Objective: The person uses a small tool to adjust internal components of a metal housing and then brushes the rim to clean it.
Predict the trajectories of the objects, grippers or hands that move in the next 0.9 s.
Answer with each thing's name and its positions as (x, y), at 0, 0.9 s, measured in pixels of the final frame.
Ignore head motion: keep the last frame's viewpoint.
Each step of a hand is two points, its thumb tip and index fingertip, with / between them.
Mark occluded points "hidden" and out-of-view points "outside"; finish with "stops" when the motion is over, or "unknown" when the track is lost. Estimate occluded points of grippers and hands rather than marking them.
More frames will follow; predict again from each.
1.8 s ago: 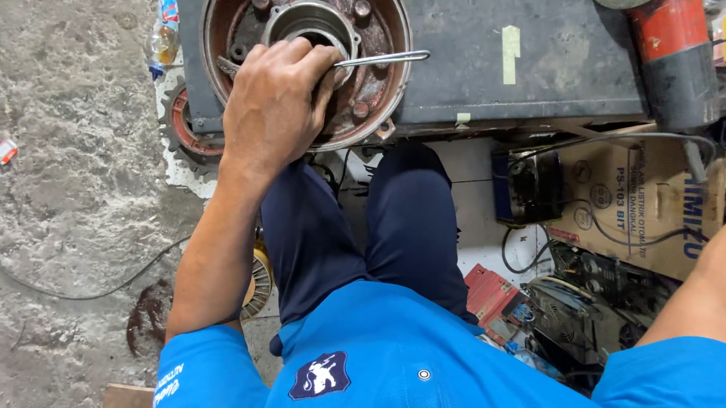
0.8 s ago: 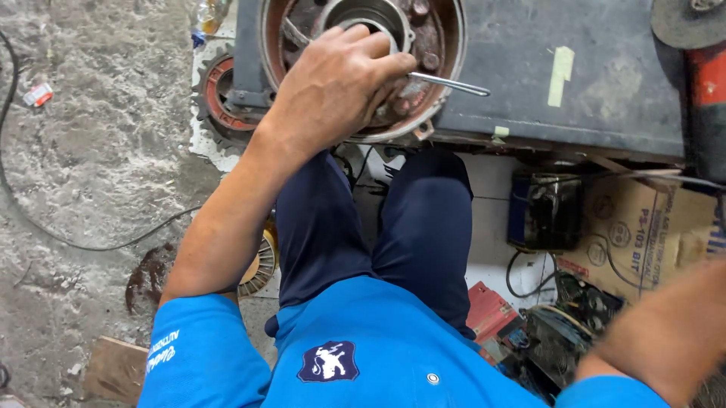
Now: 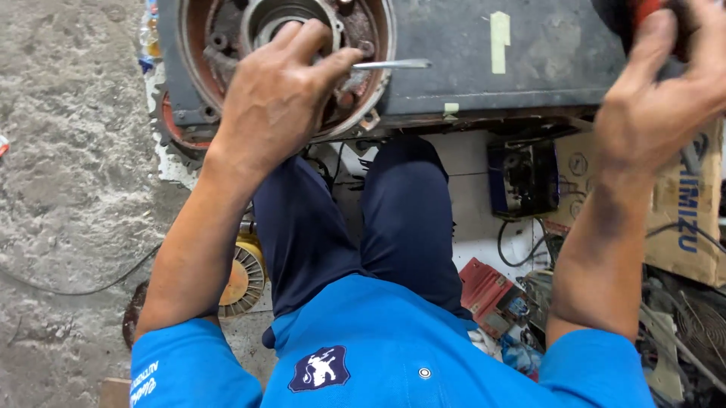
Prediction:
small wire brush with looped metal handle: (340, 67) (438, 100)
left hand: (350, 73)/(355, 43) (371, 118)/(345, 102)
right hand: (649, 20)/outside (478, 113)/(457, 88)

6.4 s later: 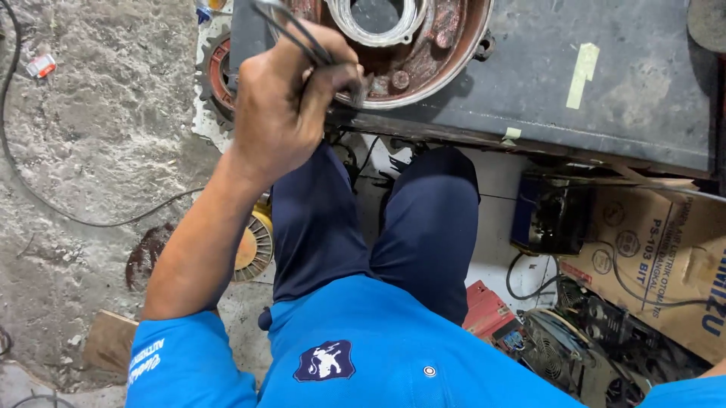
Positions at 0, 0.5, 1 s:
small wire brush with looped metal handle: (314, 50) (319, 59) (378, 26)
left hand: (354, 63)/(353, 54) (368, 62)/(364, 50) (405, 36)/(406, 25)

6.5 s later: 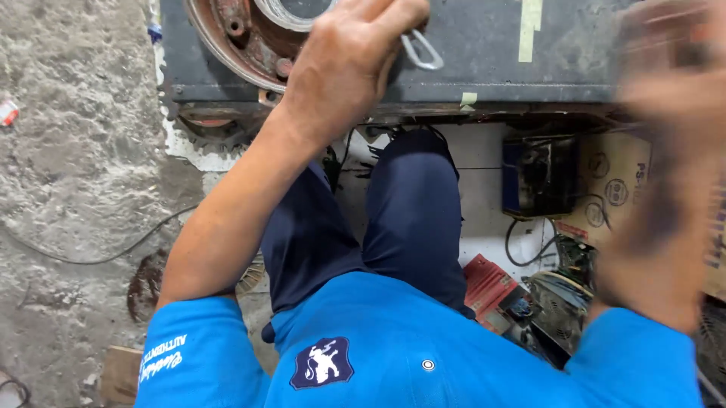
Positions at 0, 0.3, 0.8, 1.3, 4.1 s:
small wire brush with looped metal handle: (406, 32) (375, 45) (357, 54) (349, 9) outside
left hand: (404, 43)/(422, 15) (378, 50)/(389, 25) (374, 52)/(379, 27) (373, 11)/(375, 2) (373, 1)/(370, 1)
right hand: (582, 25)/(577, 28) (390, 73)/(405, 8) (395, 103)/(402, 61) (410, 108)/(414, 75) (724, 60)/(703, 57)

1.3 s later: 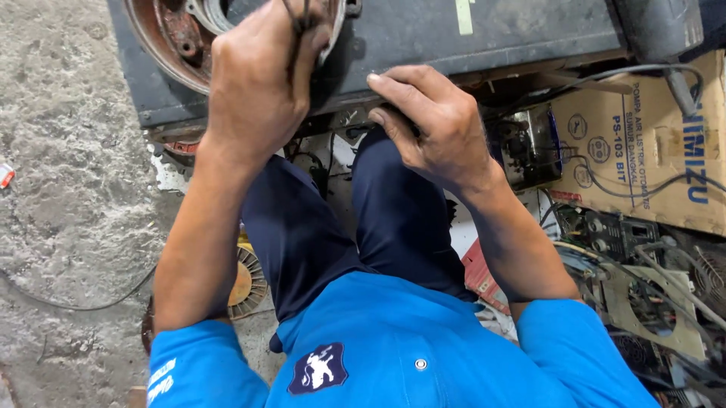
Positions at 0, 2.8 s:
right hand: (373, 111)/(370, 80) (681, 34)/(662, 34)

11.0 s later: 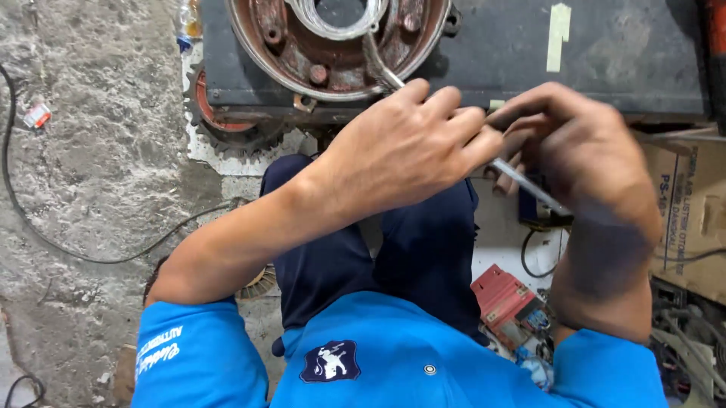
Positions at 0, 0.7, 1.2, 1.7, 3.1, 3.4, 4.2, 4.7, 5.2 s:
round rust-red metal housing: (340, 14) outside outside outside (295, 136) (286, 141) (254, 165) (233, 218) (268, 209)
small wire brush with looped metal handle: (467, 145) outside hidden hidden (351, 62) (364, 42) (335, 60) (283, 121) (271, 147)
left hand: (476, 139)/(477, 126) (397, 21)/(390, 5) unknown
right hand: (566, 137)/(498, 114) (532, 18)/(521, 6) unknown

